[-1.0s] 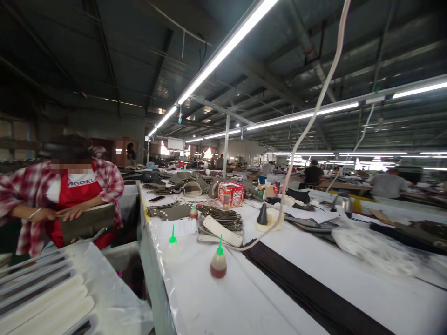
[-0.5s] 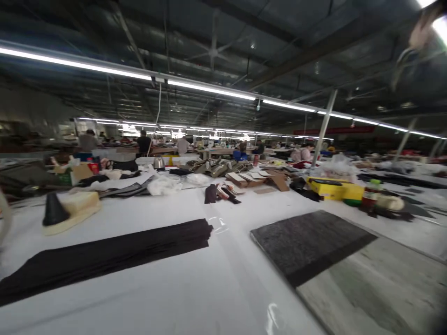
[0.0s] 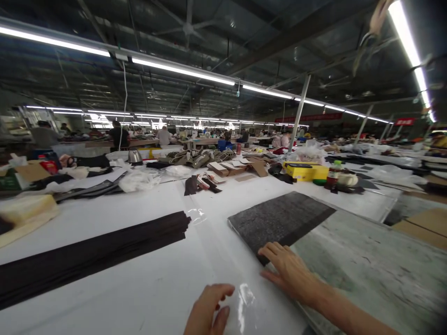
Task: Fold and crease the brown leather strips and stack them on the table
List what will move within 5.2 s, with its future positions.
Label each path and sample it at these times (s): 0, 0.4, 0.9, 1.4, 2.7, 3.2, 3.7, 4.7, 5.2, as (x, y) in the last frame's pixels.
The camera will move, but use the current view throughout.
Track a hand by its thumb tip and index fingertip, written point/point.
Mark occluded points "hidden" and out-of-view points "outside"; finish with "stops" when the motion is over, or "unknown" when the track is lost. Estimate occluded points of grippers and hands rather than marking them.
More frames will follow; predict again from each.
brown leather strip: (305, 228) (305, 228) (305, 229) (305, 227) hidden hidden outside outside outside
right hand: (268, 269)/(262, 260) (268, 260)/(265, 264) (268, 254)/(270, 261) (266, 260)/(264, 258) unknown

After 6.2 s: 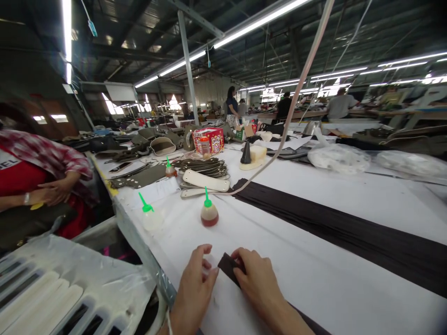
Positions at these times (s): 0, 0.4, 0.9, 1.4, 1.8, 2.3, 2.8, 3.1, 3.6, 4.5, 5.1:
brown leather strip: (307, 323) (300, 311) (301, 311) (298, 309) (298, 308) (296, 307) (290, 302) (288, 301) (300, 308) (243, 280) (257, 290)
left hand: (218, 267)/(216, 250) (221, 281)/(234, 270) (219, 282)/(229, 266) (217, 282)/(227, 265) (218, 282)/(226, 265) (217, 281)/(227, 263) (214, 279)/(225, 264) (214, 278)/(225, 263) (217, 281)/(227, 268) (219, 273)/(239, 264) (224, 273)/(247, 270)
right hand: (244, 268)/(233, 262) (241, 266)/(231, 260) (241, 262)/(231, 261) (240, 263)/(227, 259) (239, 266)/(224, 260) (236, 273)/(225, 261) (236, 272)/(223, 255) (236, 274)/(221, 255) (244, 270)/(229, 257) (259, 286)/(244, 283) (278, 304)/(264, 297)

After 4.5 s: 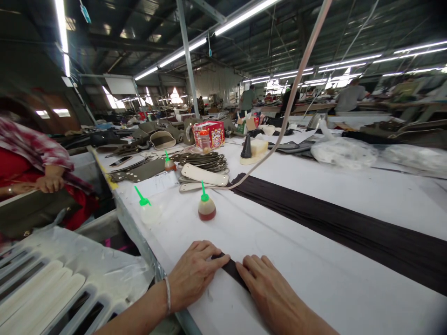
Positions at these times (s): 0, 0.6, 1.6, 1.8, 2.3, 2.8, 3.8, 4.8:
brown leather strip: (237, 274) (251, 284) (287, 317) (296, 323) outside outside outside outside
left hand: (214, 266)/(234, 259) (218, 267)/(241, 264) (250, 301)/(272, 291) (249, 305)/(277, 296) (262, 306)/(287, 300) outside outside outside
right hand: (253, 280)/(239, 277) (272, 298)/(258, 291) (310, 330)/(292, 320) outside/(305, 331) outside outside outside outside

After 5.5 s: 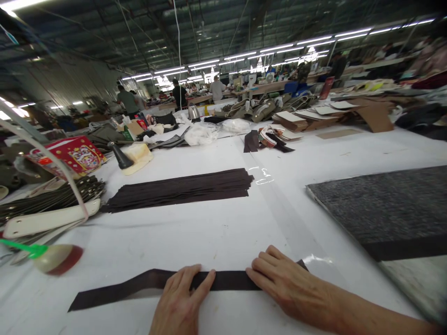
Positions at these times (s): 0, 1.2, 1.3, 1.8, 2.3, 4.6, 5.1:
brown leather strip: (210, 280) (227, 281) (231, 280) (233, 281) (206, 285) (142, 313) (181, 235)
left hand: (188, 293)/(214, 270) (233, 284)/(260, 271) (236, 283)/(261, 272) (247, 292)/(259, 272) (242, 290)/(259, 274) (83, 327)/(89, 319) (103, 256)/(103, 258)
right hand: (261, 278)/(253, 280) (302, 280)/(296, 284) (307, 280)/(298, 283) (334, 286)/(313, 282) (295, 294)/(264, 273) unknown

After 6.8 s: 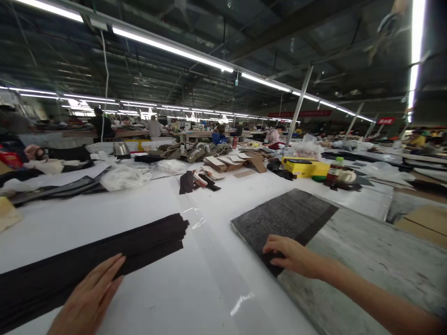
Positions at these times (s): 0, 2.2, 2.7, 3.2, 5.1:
brown leather strip: (311, 231) (422, 209) (326, 247) (163, 314) hidden
left hand: (133, 280)/(140, 258) (268, 280)/(272, 263) (264, 273)/(266, 254) (155, 327)/(147, 297) unknown
right hand: (275, 259)/(267, 256) outside unknown

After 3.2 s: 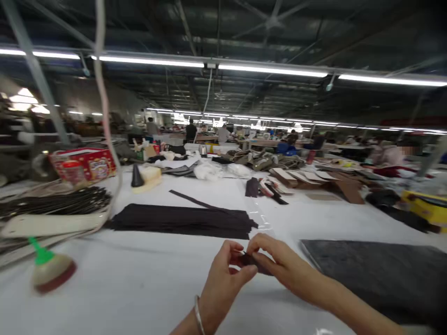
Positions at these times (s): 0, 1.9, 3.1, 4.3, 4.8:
brown leather strip: (260, 265) (148, 332) (71, 332) (139, 328) (138, 327)
left hand: (255, 269)/(245, 252) (68, 326)/(71, 316) outside/(69, 329) outside/(68, 326) outside/(65, 327)

